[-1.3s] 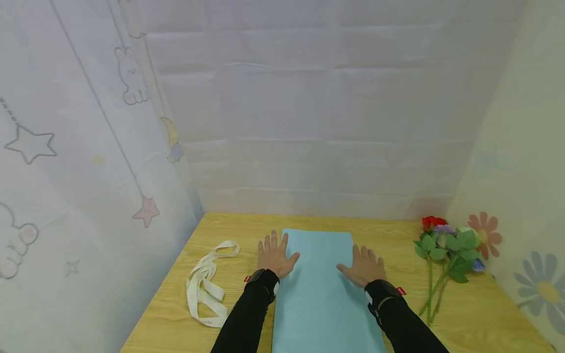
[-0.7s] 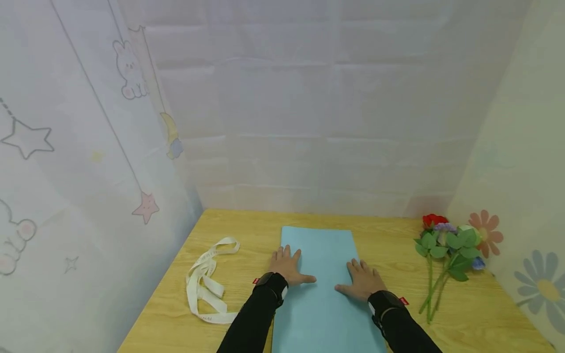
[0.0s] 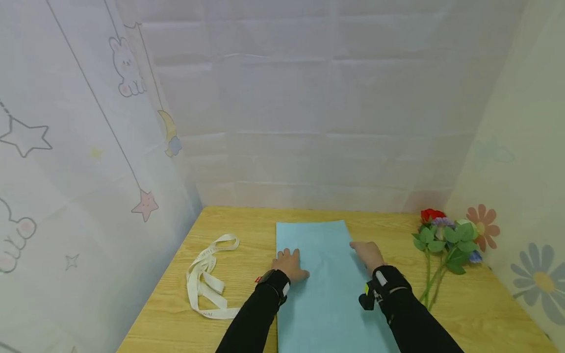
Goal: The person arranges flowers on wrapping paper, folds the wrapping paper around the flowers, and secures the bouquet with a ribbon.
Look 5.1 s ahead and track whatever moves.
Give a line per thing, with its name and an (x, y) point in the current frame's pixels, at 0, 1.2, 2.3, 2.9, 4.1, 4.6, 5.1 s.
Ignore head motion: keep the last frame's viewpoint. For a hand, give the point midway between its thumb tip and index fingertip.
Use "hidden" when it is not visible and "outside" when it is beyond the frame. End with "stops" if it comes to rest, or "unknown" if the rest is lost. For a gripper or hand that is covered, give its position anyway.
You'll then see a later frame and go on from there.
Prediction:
light blue wrapping paper: (324, 284) (315, 285) (325, 280) (325, 276) (322, 268) stops
left hand: (310, 264) (317, 222) (277, 230) (295, 259) (295, 276) (295, 278) (295, 281)
right hand: (364, 244) (320, 237) (370, 287) (371, 287) (359, 277) (358, 277) (420, 277)

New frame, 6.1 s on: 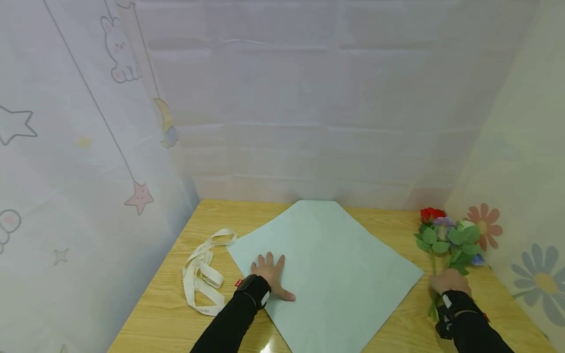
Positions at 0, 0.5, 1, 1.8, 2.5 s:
pale green rose: (459, 250) (447, 228) (435, 205) (328, 216) (321, 228)

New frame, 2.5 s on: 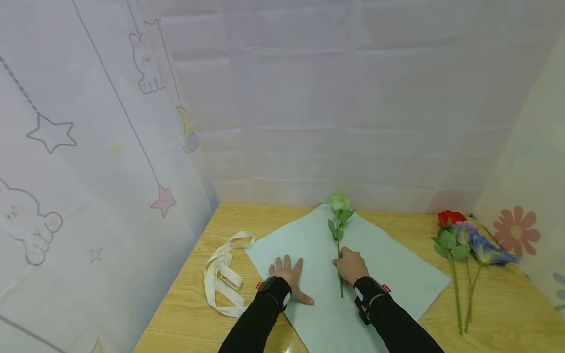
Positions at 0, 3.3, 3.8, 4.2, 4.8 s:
blue flower: (486, 256) hidden (356, 203) (336, 215) (333, 228)

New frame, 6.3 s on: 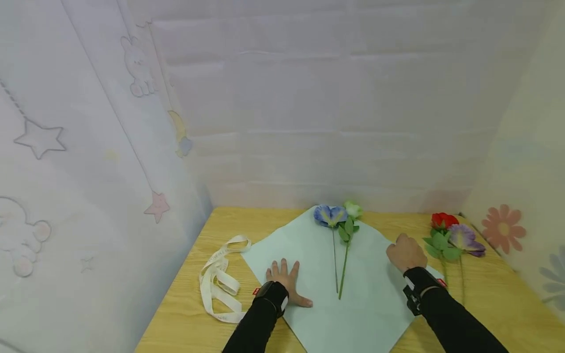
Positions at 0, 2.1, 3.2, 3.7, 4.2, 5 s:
purple flower: (462, 250) hidden (330, 207) (319, 218) (315, 230) (314, 230)

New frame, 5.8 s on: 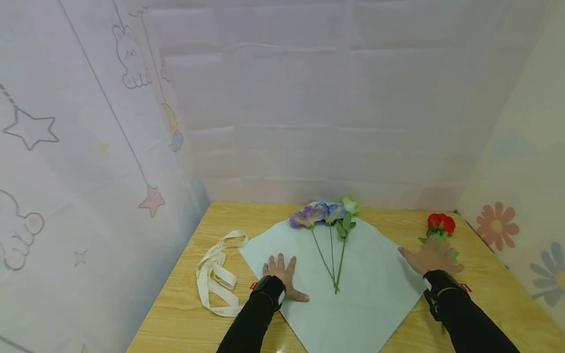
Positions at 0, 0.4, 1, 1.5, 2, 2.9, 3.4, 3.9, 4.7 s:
red rose: (438, 240) (438, 240) (438, 248) (431, 231) (384, 204) (333, 226) stops
right hand: (425, 242) (443, 267) (455, 280) (449, 263) (392, 229) (336, 243) (335, 248) (340, 241) (375, 262)

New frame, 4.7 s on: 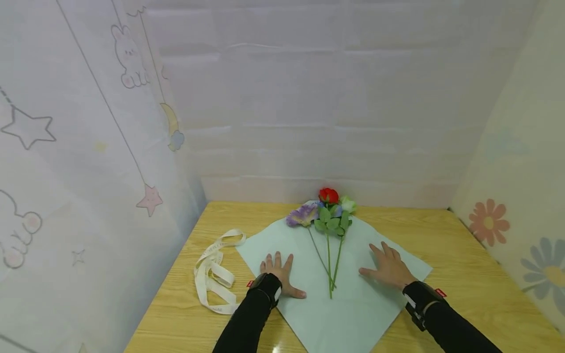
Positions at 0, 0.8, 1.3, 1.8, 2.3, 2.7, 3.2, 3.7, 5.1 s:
left hand: (303, 276) (305, 295) (298, 290) (298, 283) (293, 287) (298, 281) (298, 279) (299, 279) (310, 292)
right hand: (371, 259) (367, 308) (372, 307) (376, 294) (376, 282) (378, 283) (379, 283) (349, 283) unknown

